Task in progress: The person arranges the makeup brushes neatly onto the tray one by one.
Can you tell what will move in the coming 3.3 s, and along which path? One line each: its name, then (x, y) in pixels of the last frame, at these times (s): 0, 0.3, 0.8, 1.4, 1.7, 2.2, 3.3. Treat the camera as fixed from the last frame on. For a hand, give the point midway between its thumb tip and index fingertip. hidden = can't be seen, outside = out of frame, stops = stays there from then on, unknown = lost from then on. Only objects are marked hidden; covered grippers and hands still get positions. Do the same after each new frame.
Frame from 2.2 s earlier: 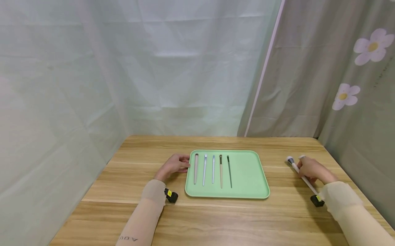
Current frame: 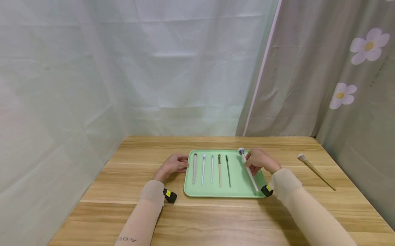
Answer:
large pink-handled makeup brush: (249, 170) (245, 173) (241, 174) stops
right hand: (239, 165) (235, 168) (232, 169) (231, 171) (231, 171) (231, 171) (246, 149)

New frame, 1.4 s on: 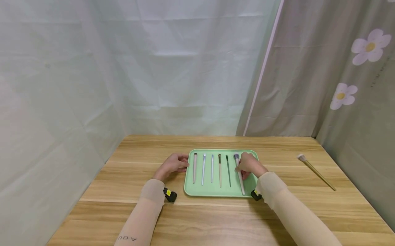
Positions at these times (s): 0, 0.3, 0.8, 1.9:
right hand: (231, 171) (231, 171) (231, 171) (247, 149)

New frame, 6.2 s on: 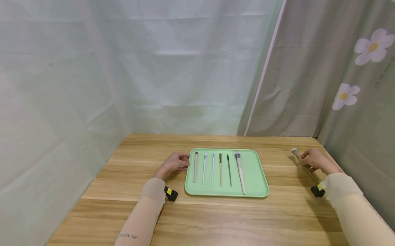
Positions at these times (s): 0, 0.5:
gold-handled makeup brush: (307, 168) (297, 166)
right hand: (296, 162) (285, 160)

